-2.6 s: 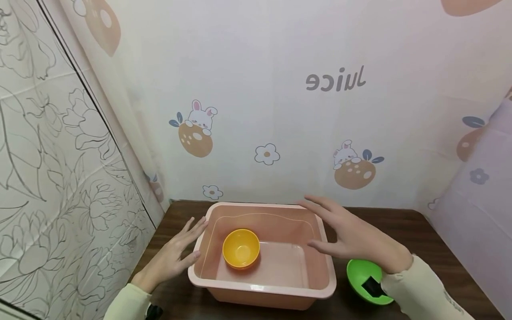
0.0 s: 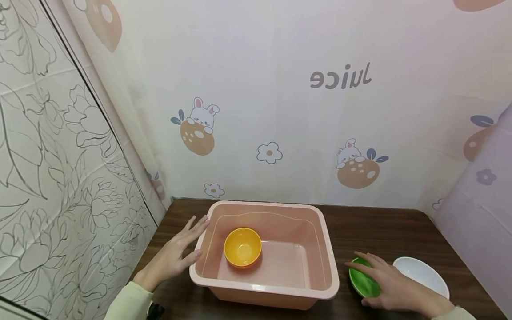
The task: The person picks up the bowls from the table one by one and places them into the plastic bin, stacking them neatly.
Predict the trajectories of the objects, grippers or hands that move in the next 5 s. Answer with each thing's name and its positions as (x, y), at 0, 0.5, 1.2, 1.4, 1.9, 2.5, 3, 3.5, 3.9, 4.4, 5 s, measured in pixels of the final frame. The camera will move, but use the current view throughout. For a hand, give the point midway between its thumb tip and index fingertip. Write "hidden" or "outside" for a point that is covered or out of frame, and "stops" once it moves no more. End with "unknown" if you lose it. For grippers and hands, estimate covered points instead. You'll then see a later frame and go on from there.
green bowl: (374, 281) (373, 278) (374, 261) (373, 253) (363, 233) (345, 219) (329, 214) (305, 216) (285, 219) (268, 222) (253, 233)
right hand: (362, 286) (361, 282) (362, 263) (361, 255) (353, 235) (337, 222) (318, 221) (295, 228) (278, 233) (260, 237) (246, 247)

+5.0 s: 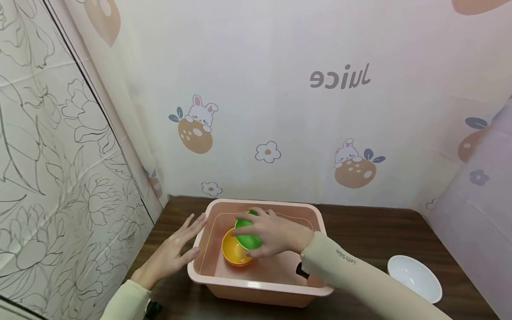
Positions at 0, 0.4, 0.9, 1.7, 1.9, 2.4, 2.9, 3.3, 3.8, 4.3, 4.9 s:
green bowl: (253, 231) (244, 239) (241, 244) stops
right hand: (245, 245) (235, 254) (230, 260) (234, 261) (234, 261) (235, 253) (237, 240) (262, 224) (294, 215) (328, 218) (371, 242)

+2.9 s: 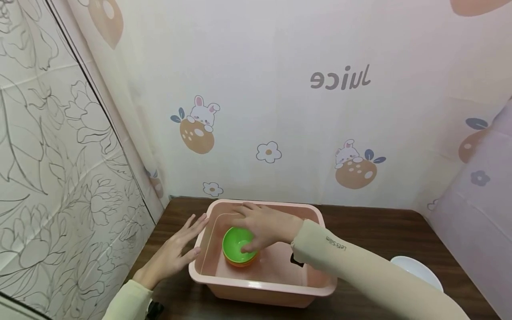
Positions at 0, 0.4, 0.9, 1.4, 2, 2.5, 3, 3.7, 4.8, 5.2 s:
white bowl: (416, 279) (416, 279) (416, 279) (416, 279) (416, 279) (416, 279) (416, 279) (414, 278) (408, 266) (398, 254)
right hand: (238, 239) (263, 224) (294, 215) (328, 218) (371, 242) (385, 265) (391, 270) (397, 275) (393, 267) (385, 256)

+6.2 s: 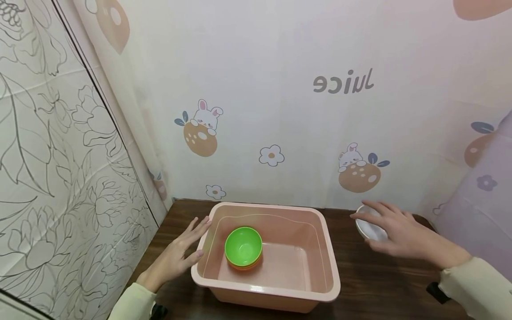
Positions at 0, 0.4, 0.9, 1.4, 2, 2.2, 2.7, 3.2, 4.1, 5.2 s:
white bowl: (378, 225) (367, 214) (349, 208) (322, 205) (296, 206) (288, 207) (271, 211) (254, 226) (242, 244) (243, 244)
right hand: (368, 230) (356, 220) (339, 214) (312, 214) (288, 216) (280, 218) (262, 222) (247, 237) (233, 258) (234, 262)

